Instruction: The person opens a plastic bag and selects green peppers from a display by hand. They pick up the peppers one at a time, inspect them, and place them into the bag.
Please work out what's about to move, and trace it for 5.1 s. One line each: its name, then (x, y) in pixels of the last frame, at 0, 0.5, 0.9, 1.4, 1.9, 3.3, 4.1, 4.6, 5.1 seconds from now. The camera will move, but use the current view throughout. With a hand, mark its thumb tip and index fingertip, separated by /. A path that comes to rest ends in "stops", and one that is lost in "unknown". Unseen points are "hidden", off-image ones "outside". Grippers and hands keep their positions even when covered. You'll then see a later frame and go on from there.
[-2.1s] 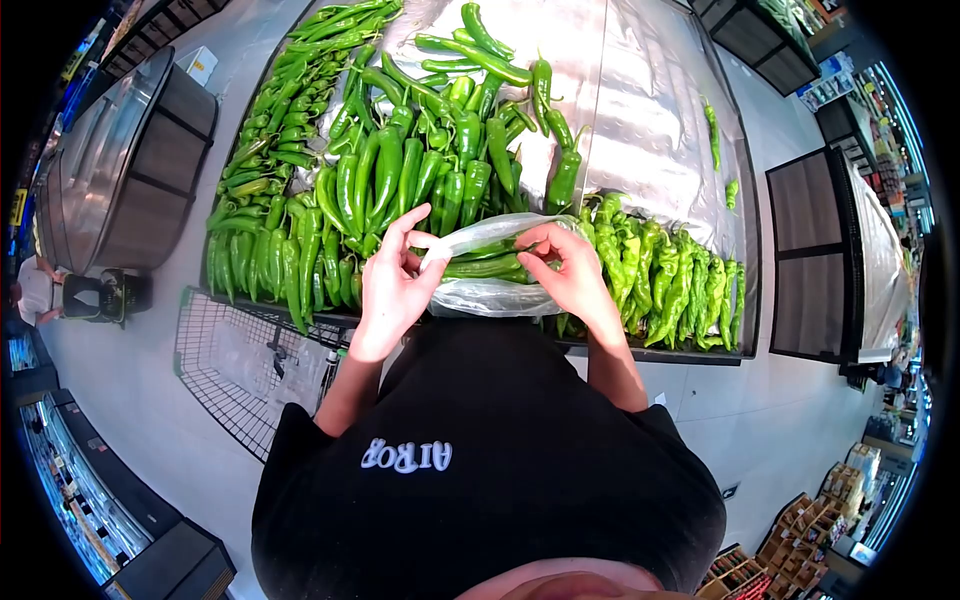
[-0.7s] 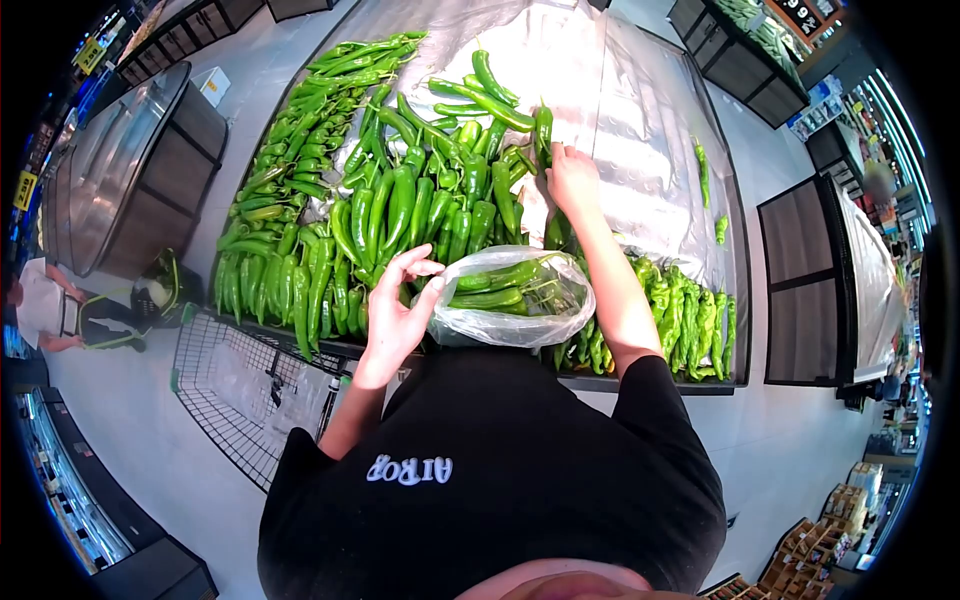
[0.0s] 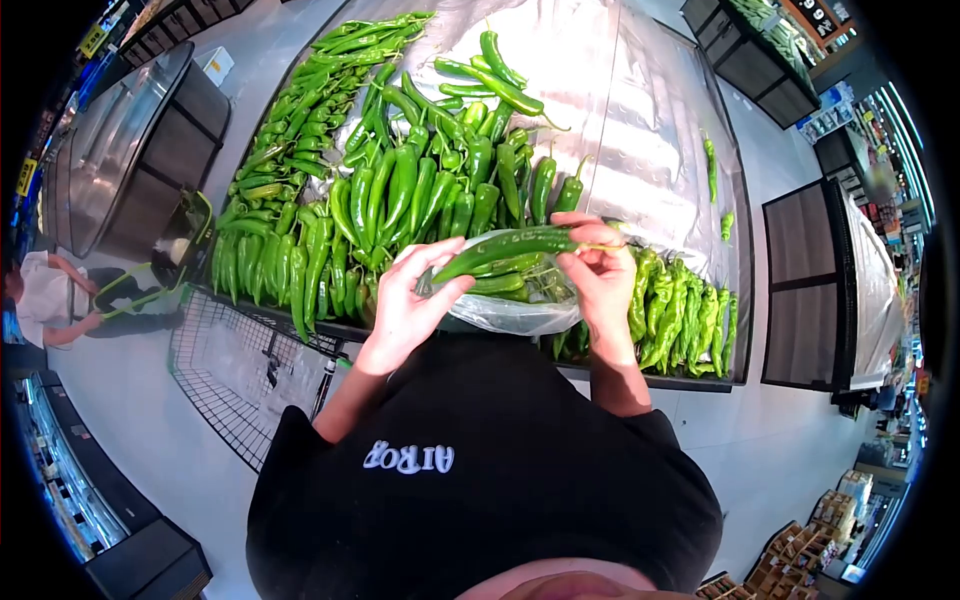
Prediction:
long slender green pepper: (506, 247) (504, 256) (528, 277) (502, 277) (497, 274) hidden hidden hidden hidden
straight green pepper: (507, 178) (507, 178) (507, 178) (507, 178) (507, 178) (505, 172) (512, 251) (519, 257) (541, 264)
left hand: (461, 279)/(455, 239) (461, 273)/(455, 242) (466, 284)/(464, 279) (463, 278)/(461, 259) (459, 277)/(462, 258) (448, 276)/(448, 263) (474, 279)/(471, 244) (458, 268)/(462, 281) (470, 320)/(473, 299)
right hand: (556, 261)/(573, 237) (561, 276)/(574, 250) (570, 279)/(583, 252) (530, 279)/(526, 264) (535, 288)/(527, 283) (499, 182)/(518, 159) (541, 253)/(539, 213) (560, 272)/(563, 223) (573, 255)/(581, 237)

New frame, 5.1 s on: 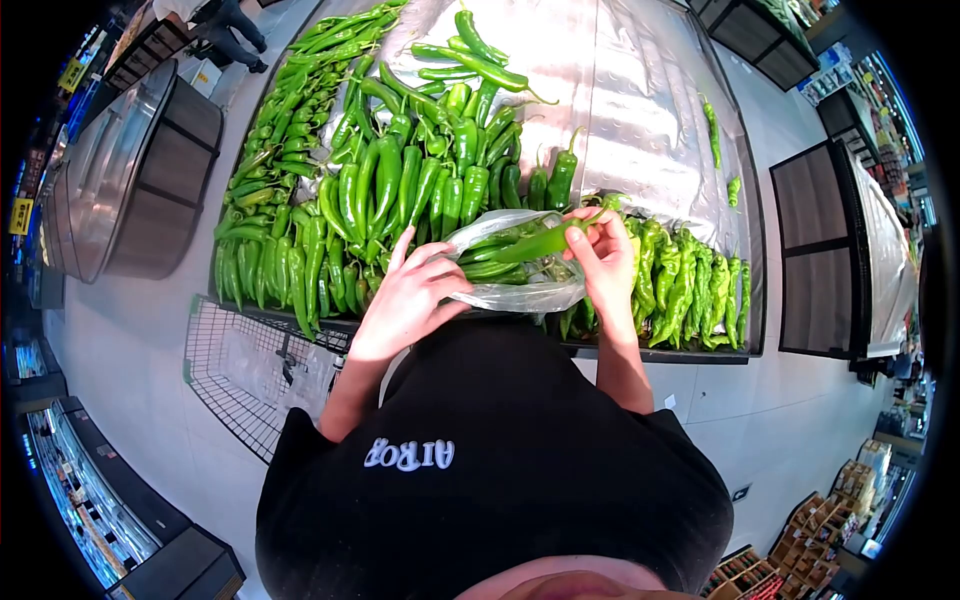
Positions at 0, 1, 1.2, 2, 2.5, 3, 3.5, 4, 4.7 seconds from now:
straight green pepper: (531, 246) (484, 257) (480, 258) hidden hidden hidden hidden hidden hidden
dark green pepper: (511, 186) (511, 186) (507, 180) (480, 250) (486, 241) (496, 276) (488, 257) (500, 261) (480, 279)
left hand: (465, 308)/(466, 286) (469, 304)/(464, 289) (456, 293)/(452, 286) (458, 274)/(444, 227) (455, 271)/(446, 242) (459, 286)/(450, 264) (445, 263)/(453, 267) (460, 299)/(458, 291) (466, 303)/(459, 294)
right hand: (567, 233)/(574, 214) (521, 189)/(530, 180) (503, 195)/(511, 159) (514, 268)/(503, 212) (530, 261)/(527, 209) (547, 247)/(537, 248) (526, 265)/(525, 236) (523, 273)/(542, 254) (501, 196)/(507, 179)

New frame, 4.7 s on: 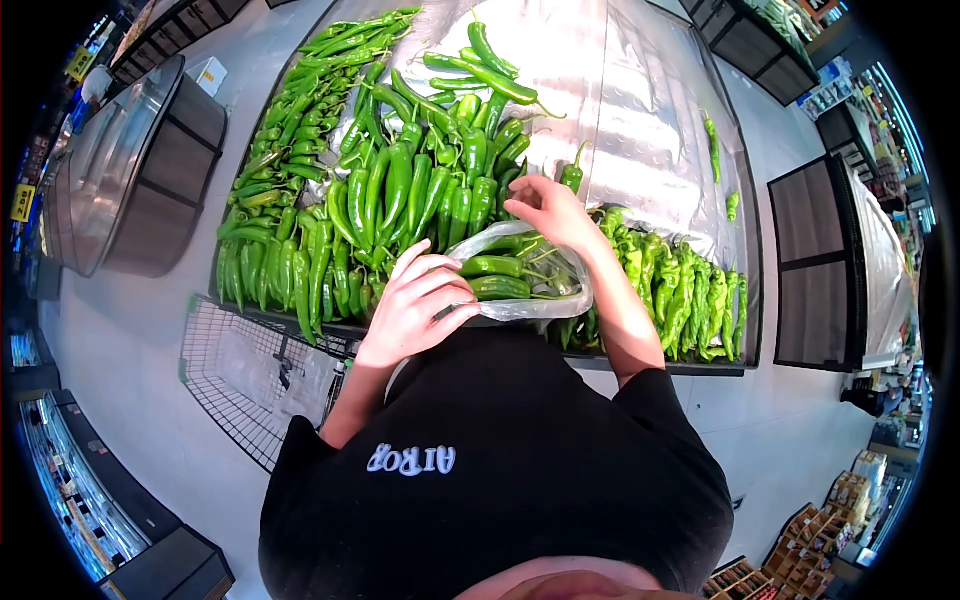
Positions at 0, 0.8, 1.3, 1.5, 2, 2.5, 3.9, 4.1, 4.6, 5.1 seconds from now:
clear plastic bag: (518, 274) (516, 276) (510, 282) (507, 280) (496, 281) (497, 281) (508, 280) stops
tapered green pepper: (482, 204) (516, 183) (503, 264) (533, 259) (496, 267) (482, 269) (481, 269) hidden hidden hidden
large curved green pepper: (474, 153) (474, 153) (474, 153) (474, 153) (474, 153) (474, 153) (520, 158) (493, 218) (490, 277) (490, 268)
left hand: (475, 311)/(469, 301) (460, 287)/(457, 270) (469, 288)/(464, 258) (461, 273)/(450, 248) (438, 260)/(420, 218) (442, 255)/(433, 220) (444, 256)/(444, 237) (470, 250)/(485, 247) (465, 277)/(476, 235) (465, 280)/(460, 243)
right hand: (509, 207)/(515, 190) (553, 175)/(557, 149) (546, 283)/(544, 234) (560, 268)/(576, 229) (534, 274)/(531, 250) (521, 259)/(516, 247) (543, 175)/(549, 175) (505, 301)/(507, 292) (529, 287)/(529, 251) (557, 259)/(556, 235)

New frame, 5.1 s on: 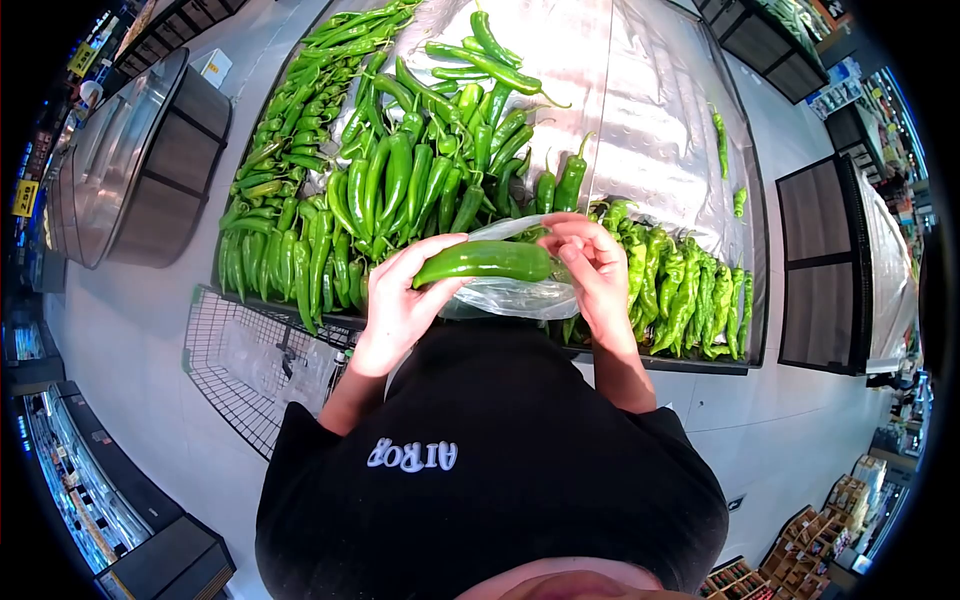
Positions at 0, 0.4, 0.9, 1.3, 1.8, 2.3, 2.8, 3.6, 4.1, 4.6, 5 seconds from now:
large curved green pepper: (486, 259) (508, 255) (538, 237) (492, 242) (473, 248) hidden hidden hidden hidden hidden hidden
straight dark green pepper: (468, 206) (468, 206) (468, 206) (468, 206) (468, 206) (468, 206) (466, 206) (505, 244) (514, 250) (476, 282) (481, 283)
left hand: (461, 272)/(457, 234) (478, 266)/(476, 228) (462, 224)/(451, 231) (460, 227)/(473, 222) (431, 229)/(447, 220) (454, 264)/(462, 242) (423, 248)/(421, 218) (459, 270)/(449, 232) (448, 260)/(437, 224) (434, 263)/(427, 223) (444, 270)/(449, 247)
right hand: (557, 251)/(556, 227) (554, 283)/(548, 237) (577, 254)/(584, 230) (510, 255)/(515, 228) (490, 288)/(482, 242) (500, 255)/(509, 236) (472, 213)/(468, 198) (551, 260)/(555, 239) (557, 265)/(559, 233) (511, 288)/(510, 267) (527, 261)/(530, 258)

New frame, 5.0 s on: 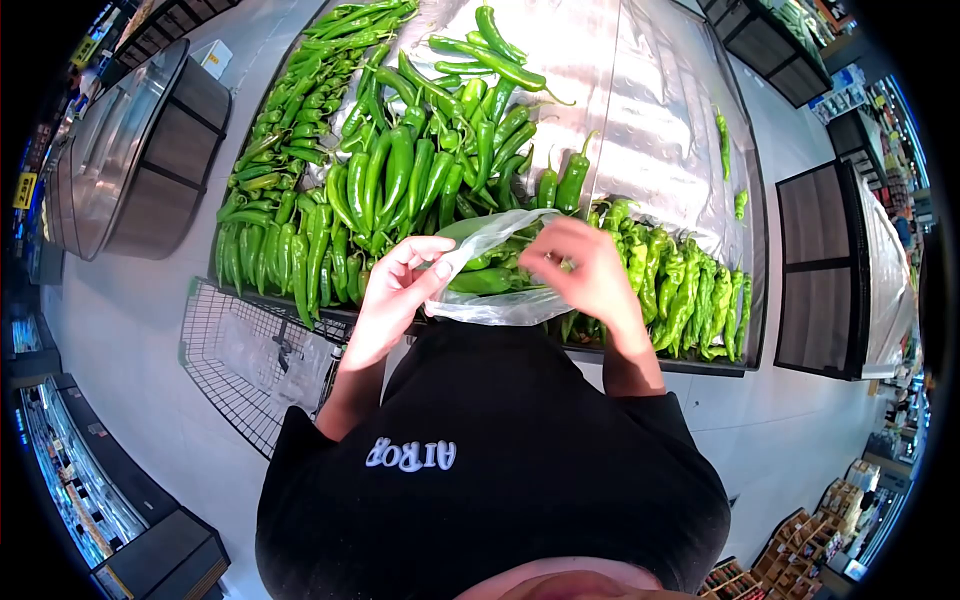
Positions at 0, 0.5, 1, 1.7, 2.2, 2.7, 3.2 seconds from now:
thick glossy green pepper: (485, 145) (482, 145) (503, 146) (515, 261) (515, 250) (500, 252) (558, 223)
left hand: (445, 268)/(450, 244) (432, 257)/(438, 238) (441, 237)/(435, 202) (481, 282)/(485, 237) (468, 276)/(459, 228) (463, 271)/(457, 246) (472, 306)/(456, 249)
right hand: (529, 260)/(532, 257) (472, 191)/(465, 167) (517, 226)/(515, 200) (525, 276)/(529, 214) (549, 253)/(551, 193) (535, 256)/(561, 192) (590, 237)/(600, 208)

